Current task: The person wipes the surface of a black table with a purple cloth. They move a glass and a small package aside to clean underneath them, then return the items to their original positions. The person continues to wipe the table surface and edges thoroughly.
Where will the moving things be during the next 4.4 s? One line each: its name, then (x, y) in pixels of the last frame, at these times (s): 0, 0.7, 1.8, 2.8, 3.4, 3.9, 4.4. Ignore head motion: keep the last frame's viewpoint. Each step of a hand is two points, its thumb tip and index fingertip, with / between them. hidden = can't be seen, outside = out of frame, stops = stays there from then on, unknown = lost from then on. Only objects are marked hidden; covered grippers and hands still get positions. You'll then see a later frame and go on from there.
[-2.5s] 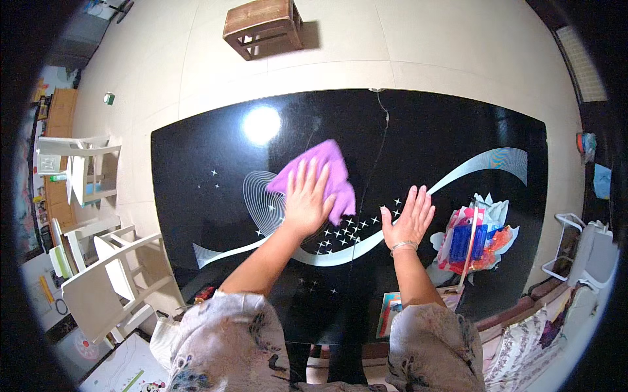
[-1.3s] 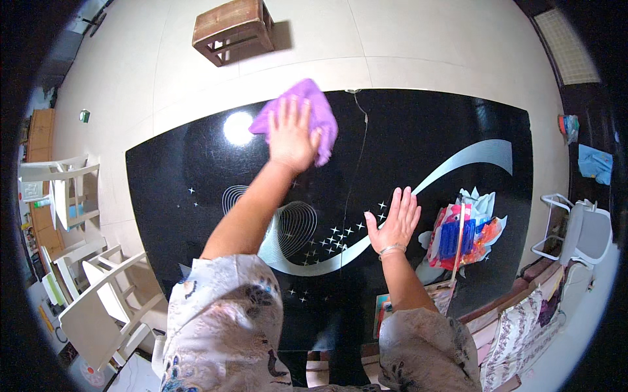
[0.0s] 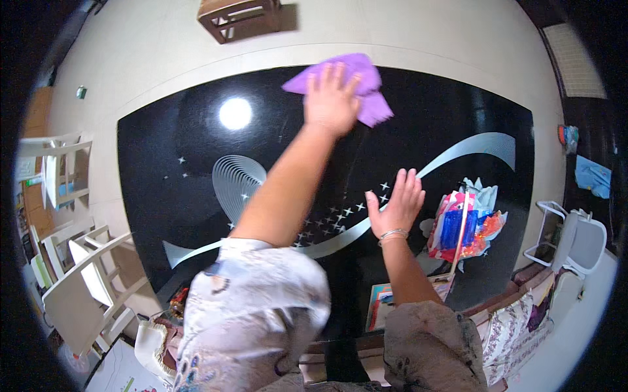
purple cloth: (345, 86) (248, 171) (227, 239) (201, 183) (182, 125) (160, 113) (147, 206)
left hand: (356, 98)/(356, 75) (269, 184)/(257, 155) (248, 243)/(221, 229) (221, 189)/(201, 167) (194, 134)/(183, 112) (168, 113)/(158, 96) (152, 218)/(142, 197)
right hand: (370, 194)/(406, 170) (382, 188)/(413, 168) (388, 176)/(417, 158) (289, 183)/(314, 158) (296, 185)/(320, 159) (296, 186)/(320, 161) (299, 180)/(320, 155)

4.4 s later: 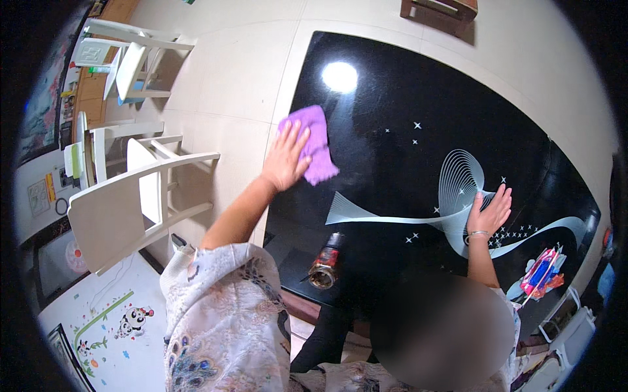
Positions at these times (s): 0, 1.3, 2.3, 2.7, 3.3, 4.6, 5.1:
purple cloth: (309, 143) (337, 178) (340, 116) (295, 205) (293, 204) (290, 221) (298, 188)
left hand: (309, 159)/(307, 130) (339, 200)/(350, 174) (354, 129)/(344, 101) (299, 218)/(290, 195) (289, 206)/(280, 194) (286, 225)/(279, 212) (293, 190)/(291, 179)
right hand: (481, 193)/(506, 184) (475, 193)/(502, 184) (480, 192)/(505, 183) (490, 183)/(512, 177) (371, 152)/(380, 120) (373, 144)/(379, 115) (366, 158)/(376, 125)

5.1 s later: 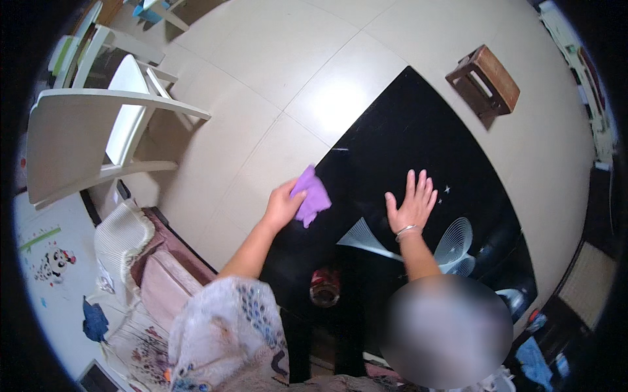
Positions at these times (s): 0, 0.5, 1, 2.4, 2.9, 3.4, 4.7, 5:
purple cloth: (310, 194) (409, 88) (386, 107) (396, 88) (379, 111) (295, 177) (335, 168) (321, 187)
left hand: (305, 194)/(304, 181) (406, 83)/(403, 76) (378, 106)/(377, 90) (391, 81)/(393, 75) (372, 109)/(372, 97) (288, 175)/(298, 172) (333, 158)/(331, 144) (323, 178)/(319, 164)
right hand: (390, 194)/(414, 171) (386, 204)/(412, 177) (386, 200)/(412, 175) (419, 201)/(449, 186) (428, 197)/(456, 184) (435, 188)/(459, 176) (435, 191)/(460, 180) (434, 193)/(459, 181)

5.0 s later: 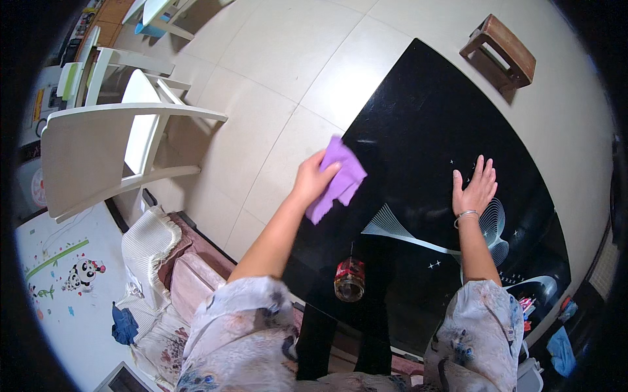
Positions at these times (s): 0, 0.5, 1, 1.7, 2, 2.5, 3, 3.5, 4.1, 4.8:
purple cloth: (339, 175) (316, 204) (324, 209) (324, 192) (312, 215) (291, 235) (285, 228) (283, 227) (288, 234) (351, 255)
glass jar with red label: (349, 280) (349, 280) (349, 280) (349, 280) (349, 280) (349, 280) (374, 281) (472, 289) stops
left hand: (338, 166)/(334, 152) (309, 203)/(305, 188) (339, 209)/(307, 179) (322, 187)/(317, 175) (306, 214)/(301, 202) (285, 232)/(273, 222) (279, 228)/(266, 217) (276, 227)/(263, 217) (281, 232)/(272, 218) (364, 264)/(370, 241)
right hand: (458, 171)/(483, 156) (462, 162)/(485, 148) (366, 205)/(371, 173) (362, 200)/(368, 170) (368, 197)/(373, 169) (348, 296)/(374, 264) (359, 276)/(393, 262) (459, 274)/(483, 281) (408, 259)/(436, 248) (417, 260)/(439, 247)

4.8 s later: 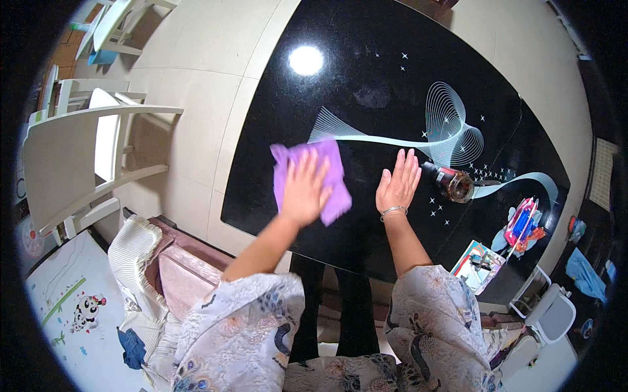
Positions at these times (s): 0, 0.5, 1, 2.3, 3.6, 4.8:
purple cloth: (311, 180) (359, 107) (282, 220) (252, 202) (267, 123) (293, 52)
left hand: (329, 188)/(326, 160) (379, 113)/(379, 86) (300, 224)/(281, 203) (245, 203)/(240, 193) (261, 119)/(254, 110) (290, 50)/(279, 37)
right hand: (385, 170)/(403, 150) (384, 169)/(403, 150) (386, 164)/(402, 145) (346, 133)/(370, 113) (331, 140)/(361, 117) (322, 149)/(351, 125)

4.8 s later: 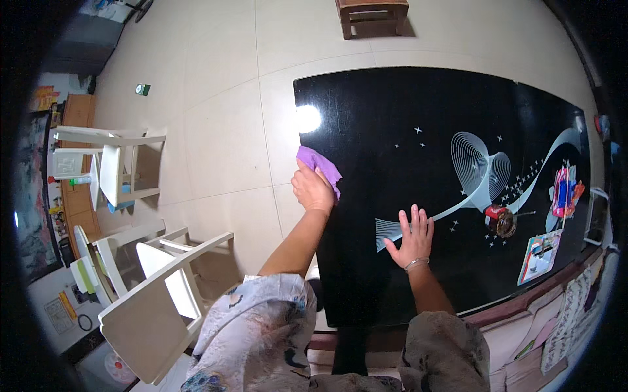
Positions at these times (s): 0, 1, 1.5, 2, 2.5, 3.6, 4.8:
purple cloth: (320, 169) (313, 87) (314, 84) (364, 85) (382, 90) (327, 96) (468, 88)
left hand: (317, 168)/(299, 159) (307, 80)/(301, 78) (308, 76)/(304, 78) (367, 82)/(373, 74) (375, 84)/(384, 74) (323, 90)/(328, 87) (471, 81)/(468, 77)
right hand: (387, 240)/(402, 212) (388, 246)/(403, 220) (396, 203)/(425, 198) (419, 161)/(448, 178) (424, 158)/(455, 176) (429, 160)/(457, 180) (416, 154)/(451, 172)

